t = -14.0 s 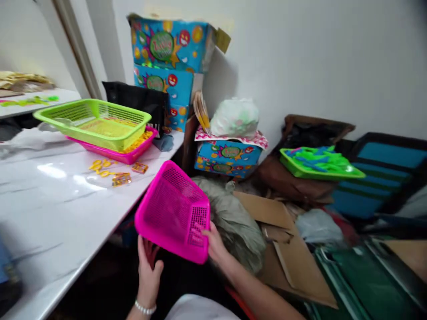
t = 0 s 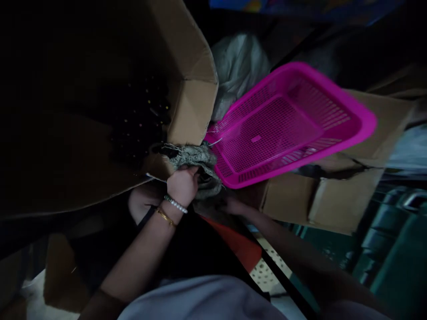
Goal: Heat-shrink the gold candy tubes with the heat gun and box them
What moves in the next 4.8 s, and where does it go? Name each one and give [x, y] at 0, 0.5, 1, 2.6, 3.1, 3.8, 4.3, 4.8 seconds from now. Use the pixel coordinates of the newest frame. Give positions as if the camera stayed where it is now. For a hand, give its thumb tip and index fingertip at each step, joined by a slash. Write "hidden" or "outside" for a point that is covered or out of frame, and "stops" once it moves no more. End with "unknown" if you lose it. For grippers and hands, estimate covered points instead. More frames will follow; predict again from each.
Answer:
blue printed open cardboard box: [117, 111] [113, 104] [131, 122] [127, 125] [127, 136] [129, 138] [110, 139] [109, 144]
grey-green woven sack: [207, 160] [197, 158] [175, 181] [175, 181] [175, 181] [159, 213] outside outside
left hand: [196, 175]/[198, 169] [192, 178]/[196, 166] [183, 189]/[184, 176] [120, 202]/[126, 195] [115, 203]/[122, 198] [113, 203]/[122, 197] [116, 210]/[124, 204] [136, 212]/[125, 197]

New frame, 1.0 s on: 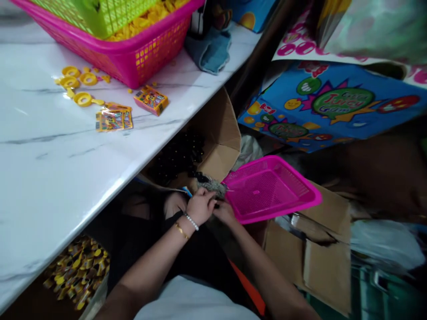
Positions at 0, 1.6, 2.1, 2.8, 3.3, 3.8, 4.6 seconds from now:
blue printed open cardboard box: [197, 149] [199, 150] [203, 154] stops
grey-green woven sack: [213, 189] [213, 189] [213, 189] [207, 204] [184, 225] [184, 225] [208, 211]
left hand: [214, 201]/[216, 193] [170, 194]/[173, 191] [167, 193]/[171, 192] [164, 193]/[169, 192] [171, 196]/[175, 195] [187, 200]/[183, 188] [172, 192]/[175, 187]

